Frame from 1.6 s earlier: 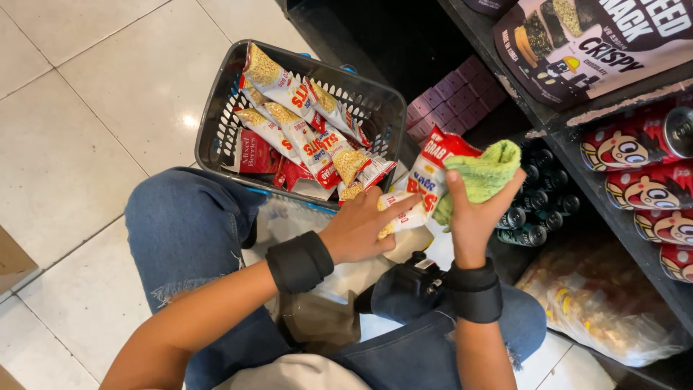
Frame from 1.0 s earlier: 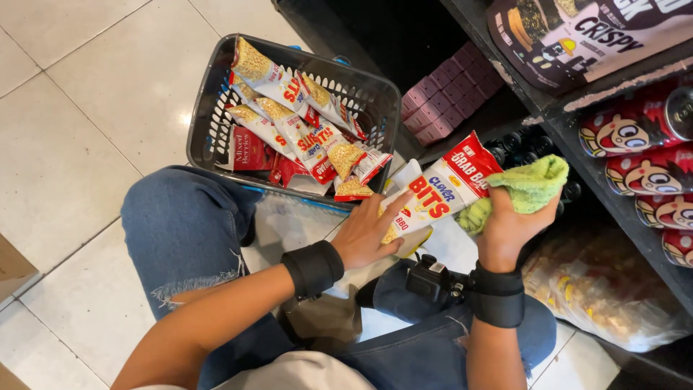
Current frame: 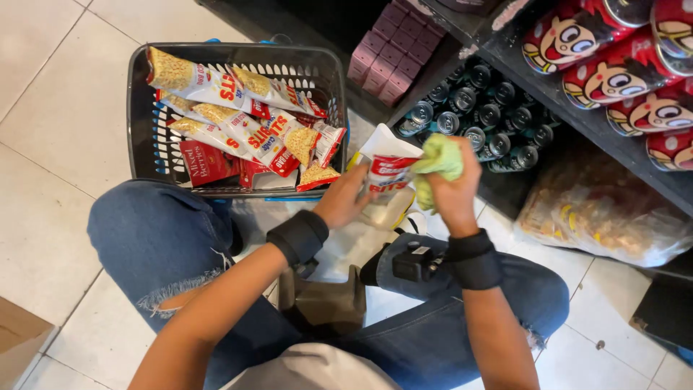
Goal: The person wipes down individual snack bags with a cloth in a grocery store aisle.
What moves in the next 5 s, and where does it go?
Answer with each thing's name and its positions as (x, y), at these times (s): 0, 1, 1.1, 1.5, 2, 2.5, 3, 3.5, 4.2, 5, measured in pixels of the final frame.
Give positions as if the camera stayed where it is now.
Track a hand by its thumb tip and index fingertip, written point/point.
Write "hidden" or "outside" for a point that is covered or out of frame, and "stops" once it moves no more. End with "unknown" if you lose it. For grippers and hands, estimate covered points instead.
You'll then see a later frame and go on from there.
green cloth: (437, 165) (402, 163) (399, 162) (402, 154) (385, 150) (316, 151) (281, 170) (288, 167) (323, 128) (336, 118)
Clover Bits snack bag: (388, 179) (384, 157) (383, 155) (383, 154) (372, 160) (347, 170) (347, 170) (347, 170) (347, 170) hidden
Clover Bits snack bag: (258, 140) (258, 140) (258, 140) (258, 140) (258, 140) (258, 140) (243, 145) (248, 144) (295, 103) (314, 111)
left hand: (374, 194)/(372, 164) (368, 155)/(368, 145) (367, 155)/(368, 142) (366, 163)/(365, 136) (363, 169)/(364, 142) (308, 168)/(290, 149) (288, 186)/(283, 173) (290, 179)/(280, 174) (293, 152)/(290, 152) (312, 188)/(303, 116)
right hand: (425, 164)/(438, 144) (394, 168)/(407, 150) (393, 168)/(407, 151) (394, 164)/(413, 148) (383, 164)/(400, 145) (317, 163)/(329, 139) (284, 183)/(285, 160) (287, 183)/(294, 155) (313, 114)/(315, 107) (327, 125)/(340, 92)

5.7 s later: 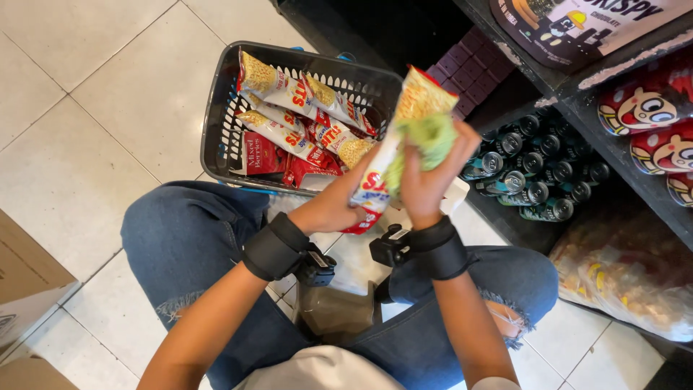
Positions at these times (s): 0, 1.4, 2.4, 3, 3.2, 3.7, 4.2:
green cloth: (424, 144) (400, 148) (389, 161) (380, 170) (403, 156) (416, 151) (369, 168)
Clover Bits snack bag: (395, 146) (361, 193) (350, 197) (353, 190) (359, 184) (364, 181) (326, 150)
left hand: (363, 210)/(379, 142) (378, 197)/(377, 154) (360, 189)/(373, 158) (359, 191)/(370, 164) (355, 189)/(367, 155) (355, 194)/(371, 158) (325, 143)/(317, 125)
right hand: (409, 147)/(438, 125) (386, 145)/(401, 124) (374, 161)/(392, 145) (363, 169)/(382, 153) (388, 152)/(405, 137) (401, 148)/(416, 132) (345, 190)/(348, 172)

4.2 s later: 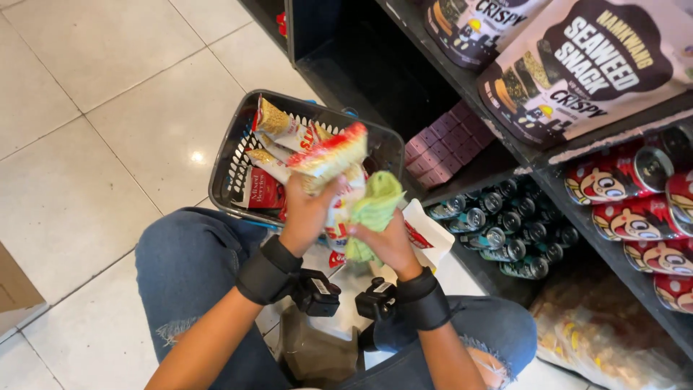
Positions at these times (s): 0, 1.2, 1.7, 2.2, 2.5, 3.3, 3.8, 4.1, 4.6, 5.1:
green cloth: (376, 206) (407, 203) (386, 213) (411, 212) (402, 215) (456, 228) (447, 262) (411, 265) (429, 267) (531, 256)
Clover Bits snack bag: (339, 186) (375, 182) (357, 173) (385, 203) (380, 192) (427, 210) (436, 220) (407, 187) (386, 177) (431, 210)
left hand: (341, 180)/(336, 163) (368, 211)/(363, 181) (348, 187)/(328, 172) (373, 214)/(378, 190) (366, 206)/(378, 198) (417, 229)/(420, 198) (436, 234)/(426, 197) (406, 200)/(399, 184) (395, 203)/(379, 169) (372, 159)/(375, 150)
right hand: (352, 224)/(356, 208) (391, 201)/(390, 190) (375, 208)/(372, 199) (386, 208)/(417, 194) (389, 213)/(408, 199) (443, 227)/(453, 215) (432, 261)/(445, 243) (390, 273)/(426, 235) (416, 271)/(438, 240) (506, 247)/(534, 234)

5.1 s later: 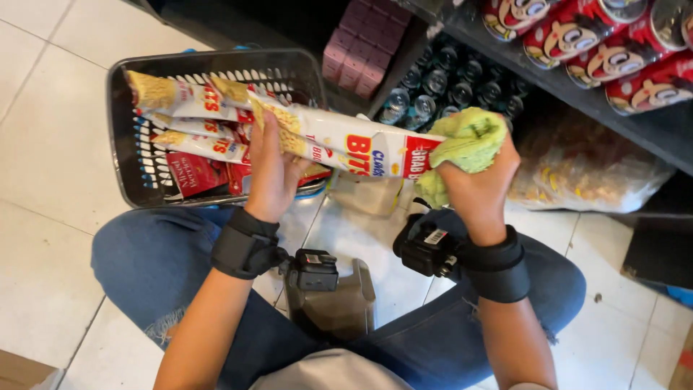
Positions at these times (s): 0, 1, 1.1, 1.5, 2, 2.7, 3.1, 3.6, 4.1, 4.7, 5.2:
green cloth: (466, 146) (474, 140) (466, 145) (481, 148) (415, 176) (437, 169) (432, 167) (426, 173) (392, 181) (401, 184) (385, 155)
Clover Bits snack bag: (352, 144) (367, 155) (362, 158) (382, 162) (384, 196) (389, 191) (392, 199) (389, 201) (379, 196) (384, 176) hidden
left hand: (267, 117)/(273, 104) (293, 139)/(304, 134) (290, 140)/(304, 138) (314, 151)/(317, 150) (368, 214)/(358, 174) (379, 224)/(369, 177) (368, 230)/(364, 196) (360, 225)/(354, 197) (379, 191)/(380, 180) (376, 188)/(381, 170) (383, 192)/(383, 186)
right hand: (438, 148)/(459, 121) (447, 140)/(472, 110) (435, 153)/(467, 117) (458, 152)/(475, 122) (430, 180)/(417, 151) (430, 192)/(442, 143) (445, 179)/(439, 149) (447, 179)/(436, 153) (409, 191)/(402, 169) (407, 185)/(401, 172) (400, 169)/(397, 147)

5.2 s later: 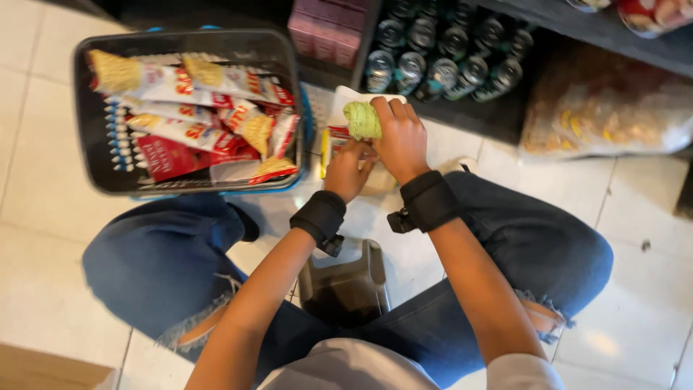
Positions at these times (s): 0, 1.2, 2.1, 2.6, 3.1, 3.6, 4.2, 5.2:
green cloth: (363, 119) (296, 101) (316, 115) (339, 95) (283, 143) (348, 81) (297, 108) (301, 122)
Clover Bits snack bag: (273, 170) (266, 117) (267, 149) (286, 166) (294, 175) (302, 156) (280, 170) (285, 161)
left hand: (371, 160)/(369, 153) (264, 117)/(260, 103) (243, 128)/(244, 101) (302, 146)/(311, 131) (313, 169)/(314, 149) (317, 163)/(318, 148) (279, 131)/(302, 119) (290, 133)/(297, 122)
right hand: (382, 132)/(374, 109) (291, 102)/(298, 73) (294, 124)/(298, 106) (318, 95)/(317, 86) (287, 148)/(277, 114) (334, 73)/(328, 71) (296, 124)/(294, 73) (294, 129)/(293, 88)

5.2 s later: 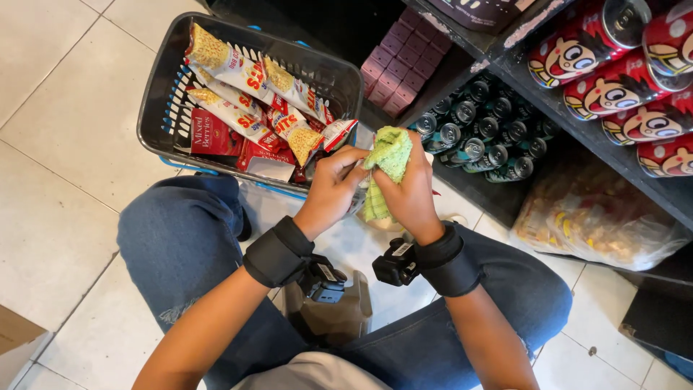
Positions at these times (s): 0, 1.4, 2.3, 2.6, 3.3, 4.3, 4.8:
green cloth: (387, 163) (390, 160) (376, 173) (403, 154) (385, 165) (393, 162) (413, 156)
Clover Bits snack bag: (358, 190) (358, 171) (354, 155) (378, 140) (372, 136) (368, 135) (377, 132)
left hand: (367, 167)/(376, 160) (364, 151)/(368, 158) (346, 141)/(358, 140) (384, 171)/(366, 126) (357, 149)/(366, 131) (368, 152)/(362, 116) (378, 157)/(360, 109)
right hand: (378, 166)/(392, 133) (375, 160)/(393, 136) (363, 170)/(384, 149) (385, 157)/(399, 138) (370, 165)/(393, 145) (375, 162)/(394, 141) (393, 154)/(394, 139)

